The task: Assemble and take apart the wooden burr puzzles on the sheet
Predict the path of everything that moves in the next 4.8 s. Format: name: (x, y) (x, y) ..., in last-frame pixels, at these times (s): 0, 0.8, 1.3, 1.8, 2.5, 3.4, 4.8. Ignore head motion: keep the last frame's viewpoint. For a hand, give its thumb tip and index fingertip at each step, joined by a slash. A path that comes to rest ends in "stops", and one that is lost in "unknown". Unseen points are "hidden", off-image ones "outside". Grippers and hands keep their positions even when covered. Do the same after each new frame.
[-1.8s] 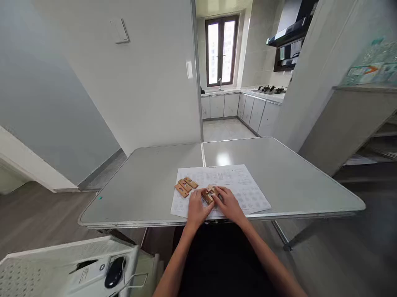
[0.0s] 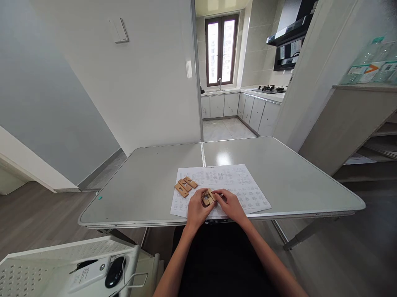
bundle of light wooden puzzle bars: (208, 198) (209, 198) (202, 193) (173, 192) stops
left hand: (214, 202)/(209, 190) (215, 202)/(210, 190) (209, 195)/(201, 186) (180, 192)/(171, 185) (178, 196)/(168, 189) (174, 194)/(169, 198) (174, 199)/(171, 209)

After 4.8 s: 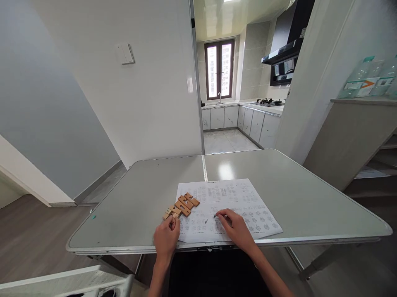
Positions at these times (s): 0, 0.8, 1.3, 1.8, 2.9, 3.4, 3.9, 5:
flat brown slotted puzzle piece: (182, 208) (182, 208) (182, 208) (182, 208) (182, 208) (182, 208) (183, 203) (195, 207)
flat brown notched puzzle piece: (192, 200) (192, 200) (192, 200) (192, 200) (192, 200) (192, 200) (194, 196) (209, 201)
flat brown notched puzzle piece: (186, 203) (186, 203) (186, 203) (186, 203) (186, 203) (186, 203) (189, 199) (203, 203)
left hand: (175, 219)/(172, 232) (176, 219)/(173, 231) (176, 219)/(173, 231) (176, 220)/(172, 231) (184, 220)/(180, 231) (202, 229)/(197, 216) (212, 228)/(201, 207) (220, 227)/(215, 205)

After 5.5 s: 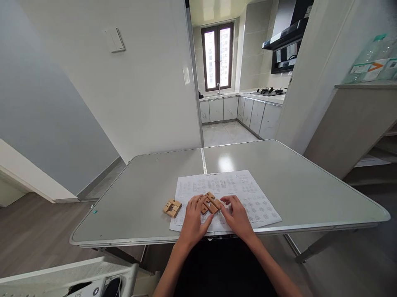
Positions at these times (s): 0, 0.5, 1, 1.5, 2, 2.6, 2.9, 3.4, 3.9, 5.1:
flat brown slotted puzzle piece: (203, 208) (200, 206) (199, 204) (207, 212) (218, 231) (222, 234) (222, 233) (228, 199) (231, 197) (226, 205)
flat brown notched puzzle piece: (215, 200) (214, 199) (214, 199) (221, 216) (213, 228) (214, 229) (214, 228) (224, 198) (227, 195) (223, 200)
flat brown notched puzzle piece: (210, 205) (209, 203) (209, 203) (209, 203) (209, 203) (209, 203) (209, 203) (210, 204) (208, 202) (228, 195)
left hand: (212, 214)/(208, 196) (206, 210)/(197, 195) (205, 211)/(193, 192) (211, 226)/(197, 197) (220, 256)/(210, 207) (225, 264)/(214, 210) (225, 264)/(214, 210) (204, 202)/(210, 194) (207, 204)/(207, 205) (229, 179)/(226, 191)
right hand: (221, 203)/(220, 202) (220, 206)/(218, 200) (222, 199)/(220, 204) (229, 215)/(224, 223) (226, 228)/(220, 238) (226, 230)/(222, 242) (227, 229)/(225, 243) (233, 200)/(230, 207) (236, 198)/(232, 204) (231, 202)/(227, 204)

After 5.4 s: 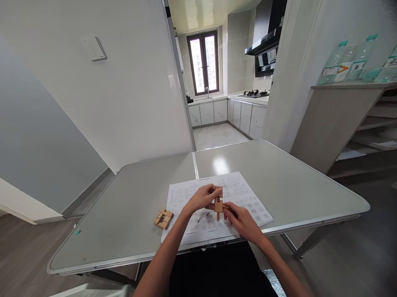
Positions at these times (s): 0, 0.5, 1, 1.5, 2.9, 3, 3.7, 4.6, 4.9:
flat brown notched puzzle piece: (218, 203) (219, 205) (218, 205) (218, 206) (214, 212) (213, 212) (208, 208) (207, 206) (207, 204)
left hand: (223, 189)/(219, 198) (224, 192)/(220, 202) (224, 220)/(223, 195) (226, 218)/(223, 195) (215, 222)/(211, 198) (212, 222)/(208, 200) (193, 223)/(195, 218) stops
right hand: (224, 209)/(219, 210) (224, 209)/(218, 209) (224, 209)/(219, 209) (224, 210)/(222, 214) stops

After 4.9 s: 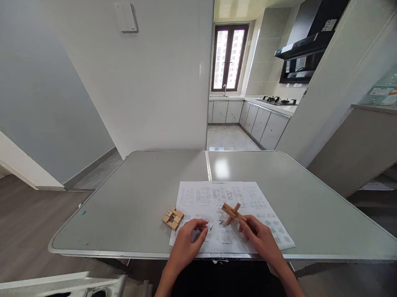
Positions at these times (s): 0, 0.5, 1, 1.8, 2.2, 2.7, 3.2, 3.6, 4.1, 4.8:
bundle of light wooden puzzle bars: (173, 219) (173, 219) (173, 219) (173, 219) (173, 219) (173, 219) (170, 212) (174, 216) (177, 209) (207, 186)
flat brown slotted puzzle piece: (233, 214) (233, 213) (234, 213) (232, 212) (231, 213) (232, 213) (235, 212) (253, 189) (254, 183) (251, 184)
flat brown notched puzzle piece: (233, 213) (233, 212) (234, 212) (233, 211) (232, 212) (233, 212) (235, 210) (253, 188) (254, 183) (252, 183)
flat brown notched puzzle piece: (231, 213) (232, 213) (232, 213) (231, 213) (230, 214) (231, 214) (234, 211) (253, 189) (254, 183) (251, 185)
left hand: (208, 229)/(209, 225) (205, 228)/(208, 227) (206, 227)/(207, 224) (205, 226)/(207, 223) (204, 227)/(206, 224) (205, 228)/(207, 225) (193, 218)/(188, 208) (185, 213)/(171, 202) (186, 206)/(176, 195) (214, 191)/(211, 177)
right hand: (240, 222)/(237, 224) (241, 220)/(238, 224) (242, 220)/(240, 226) (241, 216)/(237, 220) (239, 217)/(236, 220) (240, 217)/(237, 219) (244, 211)/(243, 220) (261, 188)/(260, 197) (260, 181)/(259, 187) (222, 183)/(221, 183)

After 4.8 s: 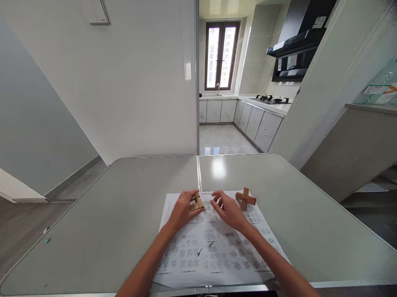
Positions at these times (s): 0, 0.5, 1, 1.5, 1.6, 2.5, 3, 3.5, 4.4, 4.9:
bundle of light wooden puzzle bars: (197, 202) (198, 208) (197, 210) (195, 212) (194, 211) (197, 216) stops
light wooden notched bar: hidden (203, 203) (208, 196) (211, 192) (212, 192) (202, 197) (202, 199) (205, 200) (201, 209) (213, 206)
left hand: (204, 209)/(200, 192) (206, 214)/(204, 197) (208, 222)/(205, 197) (202, 225)/(195, 208) (202, 222)/(196, 204) (203, 206)/(196, 191) (204, 207)/(197, 193) (202, 206)/(193, 190) (205, 212)/(199, 195) (198, 203)/(189, 191)
right hand: (211, 202)/(211, 199) (200, 203)/(199, 204) (210, 194)/(208, 200) (214, 191)/(212, 200) (216, 190)/(210, 194) (209, 197)/(202, 197) (208, 197)/(205, 196) (210, 197)/(207, 194) (205, 206)/(203, 201) (212, 195)/(209, 194)

